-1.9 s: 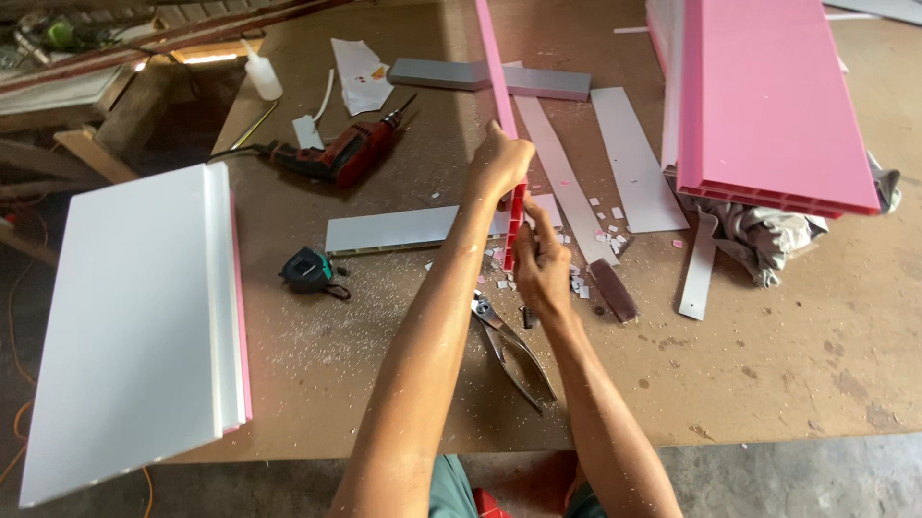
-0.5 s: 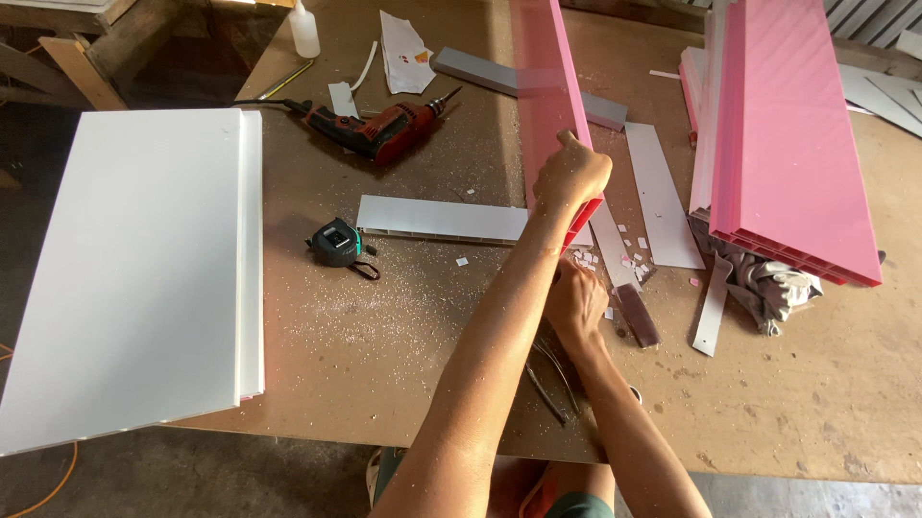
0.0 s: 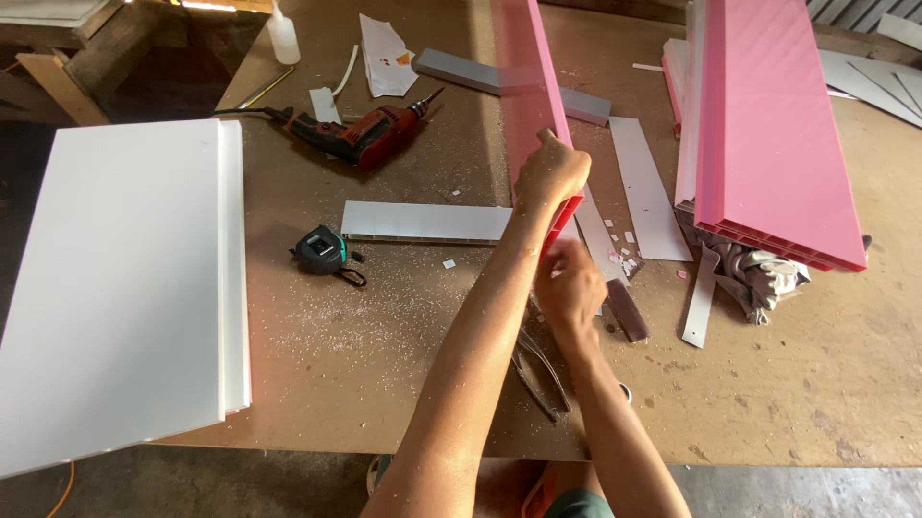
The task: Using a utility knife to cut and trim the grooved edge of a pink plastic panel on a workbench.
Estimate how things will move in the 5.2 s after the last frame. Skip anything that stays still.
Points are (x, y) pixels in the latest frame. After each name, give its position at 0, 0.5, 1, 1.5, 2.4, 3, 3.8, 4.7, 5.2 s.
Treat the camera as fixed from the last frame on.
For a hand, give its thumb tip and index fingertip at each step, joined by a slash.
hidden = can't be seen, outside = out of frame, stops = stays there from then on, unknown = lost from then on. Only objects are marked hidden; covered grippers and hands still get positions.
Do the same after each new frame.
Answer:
pink hollow plastic panel: (536, 101) (544, 101) (548, 106) (563, 108) (511, 105) (530, 129) (532, 91) (519, 87) (511, 92)
silver and black utility knife: (586, 350) (586, 350) (586, 350) (592, 339) (585, 286) (682, 265) (646, 256) (572, 285) (551, 295)
left hand: (580, 168)/(553, 146) (582, 165)/(556, 147) (584, 166)/(554, 144) (591, 179)/(556, 152) (498, 202)/(478, 156) (502, 254)/(477, 227) (592, 167)/(524, 127) (578, 156)/(531, 112) (582, 161)/(533, 116)
right hand: (559, 260)/(553, 255) (566, 226)/(569, 222) (567, 312)/(565, 304) (565, 359)/(575, 342) (547, 254)/(543, 258) (618, 237)/(614, 226) (576, 235)/(566, 204) (581, 255)/(582, 220) (585, 252)/(578, 227)

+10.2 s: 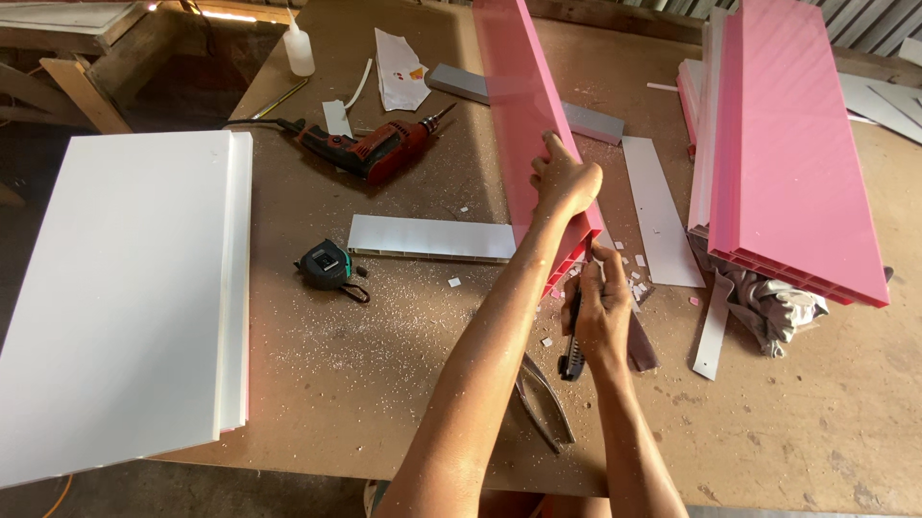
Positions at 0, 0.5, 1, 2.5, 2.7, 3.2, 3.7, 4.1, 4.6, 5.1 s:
pink hollow plastic panel: (524, 109) (550, 114) (551, 104) (565, 101) (556, 104) (561, 108) (560, 109) (545, 117) (569, 111) (578, 136)
silver and black utility knife: (578, 325) (573, 316) (554, 321) (560, 308) (557, 311) (566, 318) (568, 316) (571, 325) (604, 347) (606, 348)
left hand: (589, 179)/(544, 135) (584, 201)/(545, 138) (571, 202)/(546, 150) (592, 198)/(550, 131) (586, 192)/(544, 131) (595, 196)/(554, 135) (600, 205)/(551, 141) (583, 195)/(534, 133) (610, 230)/(600, 163) (579, 249)/(615, 195)
right hand: (593, 271)/(583, 253) (582, 274)/(570, 250) (557, 272)/(548, 240) (555, 269)/(556, 238) (555, 272)/(558, 234) (571, 275)/(567, 240) (579, 273)/(572, 245) (580, 278)/(568, 243) (591, 336)/(609, 301) (595, 334)/(615, 309)

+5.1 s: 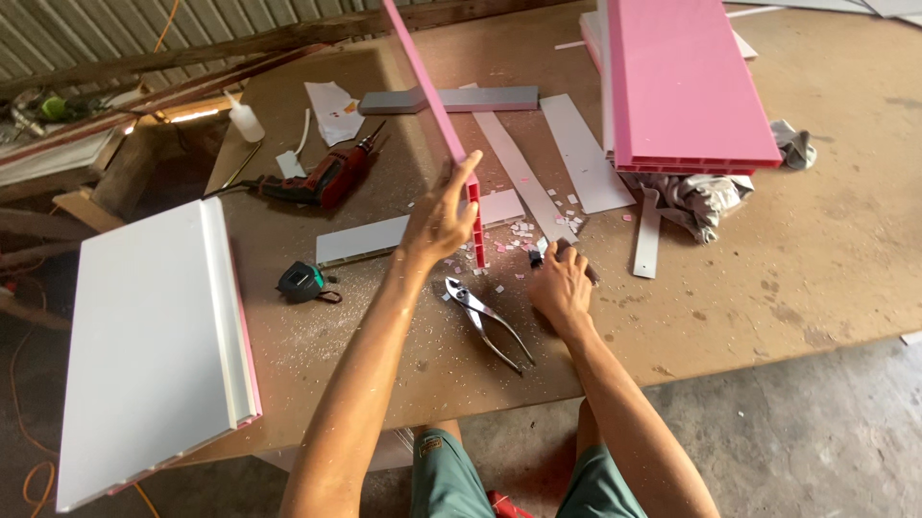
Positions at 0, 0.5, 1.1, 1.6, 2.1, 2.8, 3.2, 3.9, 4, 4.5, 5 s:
pink hollow plastic panel: (441, 115) (420, 109) (419, 103) (421, 93) (415, 95) (425, 85) stops
silver and black utility knife: (555, 285) (555, 278) (555, 277) (553, 273) (504, 285) (463, 258) (466, 257) (469, 261) stops
left hand: (481, 204)/(490, 151) (478, 213)/(477, 156) (476, 208)/(473, 158) (463, 202)/(466, 151) (456, 170)/(421, 132) (457, 170)/(428, 154) (472, 172)/(440, 151) (468, 166)/(441, 145) (468, 164)/(440, 143) (470, 170)/(438, 148) (467, 172)/(434, 146)
right hand: (539, 275)/(553, 249) (532, 280)/(552, 256) (541, 279)/(552, 260) (544, 278)/(553, 262) (493, 260)/(486, 222) (460, 224)/(448, 198) (462, 222)/(453, 194) stops

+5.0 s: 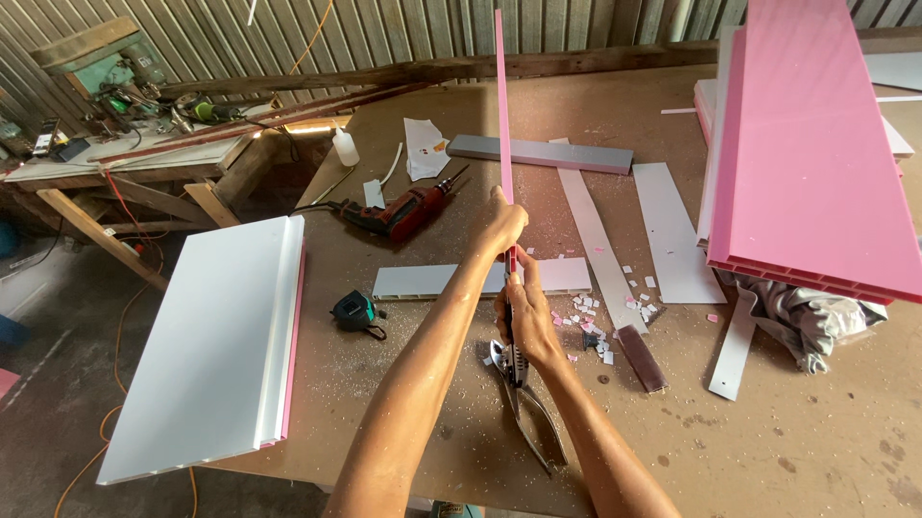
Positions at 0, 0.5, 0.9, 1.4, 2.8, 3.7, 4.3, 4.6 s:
silver and black utility knife: (517, 329) (517, 332) (515, 331) (513, 331) (512, 340) (543, 359) (615, 373) (602, 369)
right hand: (516, 283)/(510, 257) (517, 282)/(510, 257) (516, 283)/(512, 258) (511, 286)/(509, 259) (512, 289)/(518, 259) (525, 312)/(526, 283) (559, 345)/(578, 322) (532, 327)/(536, 308)

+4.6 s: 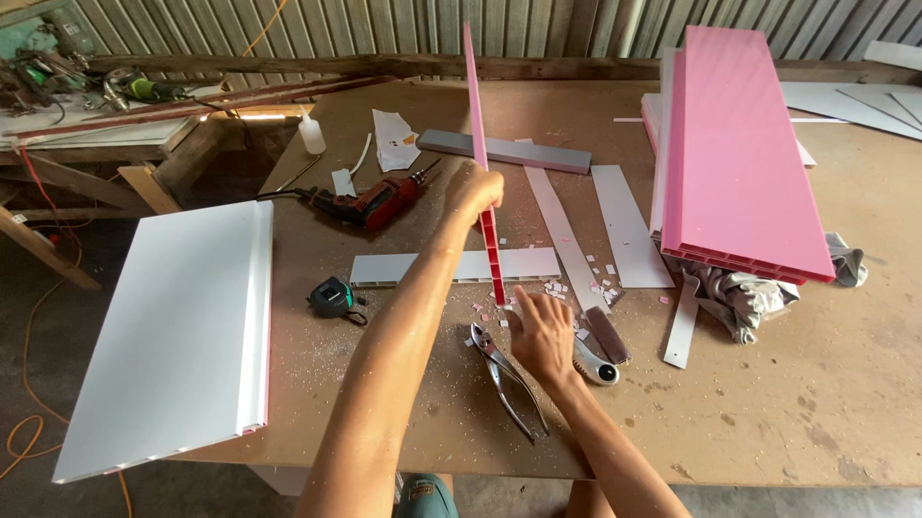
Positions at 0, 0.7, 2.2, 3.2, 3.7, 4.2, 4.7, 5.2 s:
pink hollow plastic panel: (478, 144) (494, 144) outside outside outside outside outside outside
silver and black utility knife: (583, 355) (583, 355) (583, 355) (583, 355) (583, 355) (583, 355) (578, 346) (680, 76)
left hand: (502, 212)/(493, 192) (522, 209)/(505, 188) (475, 39)/(468, 36) outside outside outside outside outside
right hand: (513, 309)/(515, 292) (518, 300)/(521, 300) (642, 32)/(612, 56) (593, 362)/(611, 296) unknown

